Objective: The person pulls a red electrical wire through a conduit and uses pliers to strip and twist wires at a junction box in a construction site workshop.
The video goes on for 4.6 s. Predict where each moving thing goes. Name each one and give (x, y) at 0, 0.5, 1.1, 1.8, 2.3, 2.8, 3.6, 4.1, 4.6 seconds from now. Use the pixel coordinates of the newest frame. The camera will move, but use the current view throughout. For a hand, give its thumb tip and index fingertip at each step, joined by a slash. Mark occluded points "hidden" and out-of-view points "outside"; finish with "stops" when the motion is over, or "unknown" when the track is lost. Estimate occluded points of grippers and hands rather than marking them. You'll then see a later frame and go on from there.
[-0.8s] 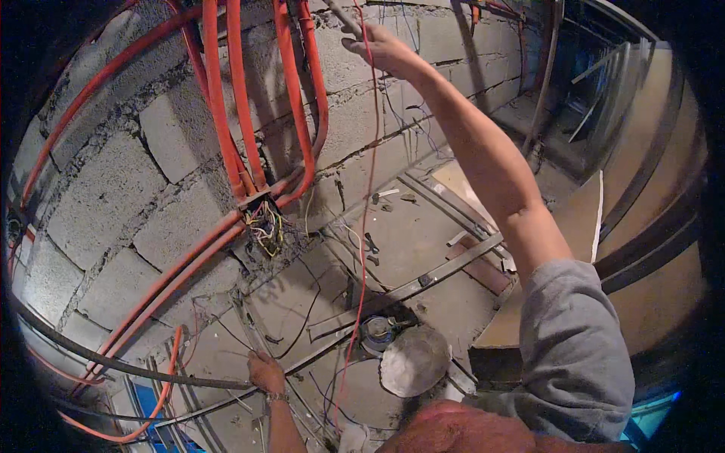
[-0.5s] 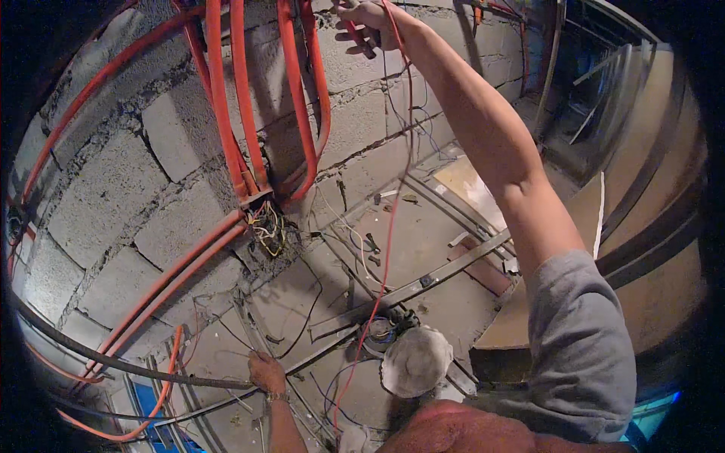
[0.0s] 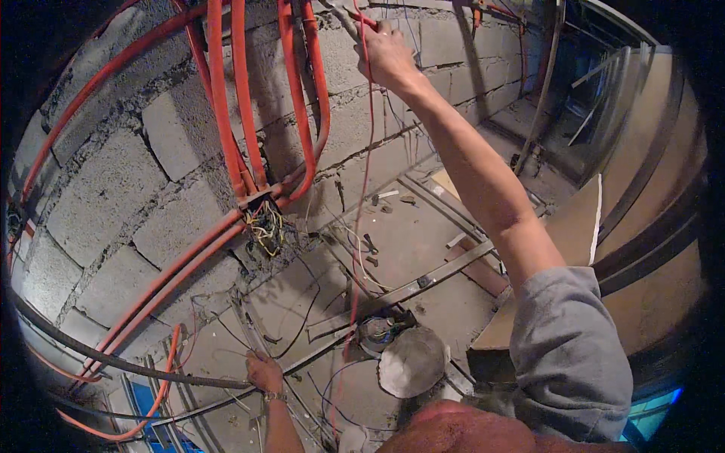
red-handled pliers: (358, 18) (370, 12) (363, 5) (410, 224) (408, 257) stops
red electrical wire: (365, 187) (369, 189) (436, 186) (383, 248) (383, 248) (386, 182) (391, 177) (384, 178) (372, 182)
right hand: (359, 54)/(359, 36) (367, 33)/(366, 14) (353, 20)/(351, 3) (410, 230)/(409, 225) (426, 84)/(425, 75) outside outside outside outside

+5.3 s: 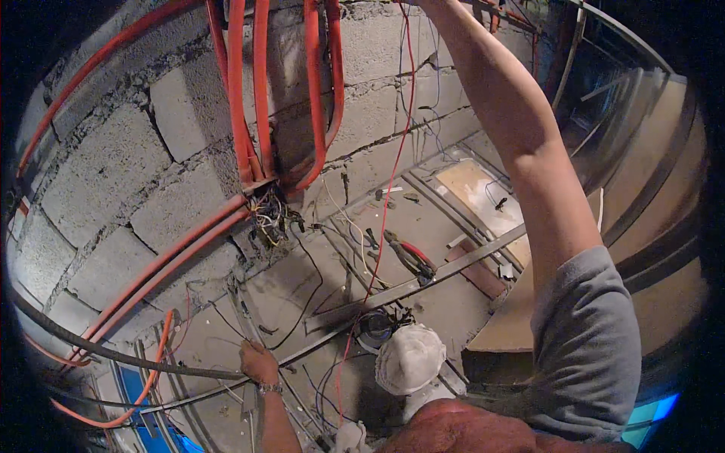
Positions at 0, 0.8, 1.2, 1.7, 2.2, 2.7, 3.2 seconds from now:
red-handled pliers: (410, 254) (410, 254) (410, 254) (410, 254) (399, 248) (412, 240) (401, 213)
red electrical wire: (392, 179) (417, 178) (360, 181) (376, 233) stops
right hand: outside outside outside (402, 67)/(402, 63) (411, 263)/(415, 248) (413, 245)/(417, 244) (394, 226)/(393, 221)

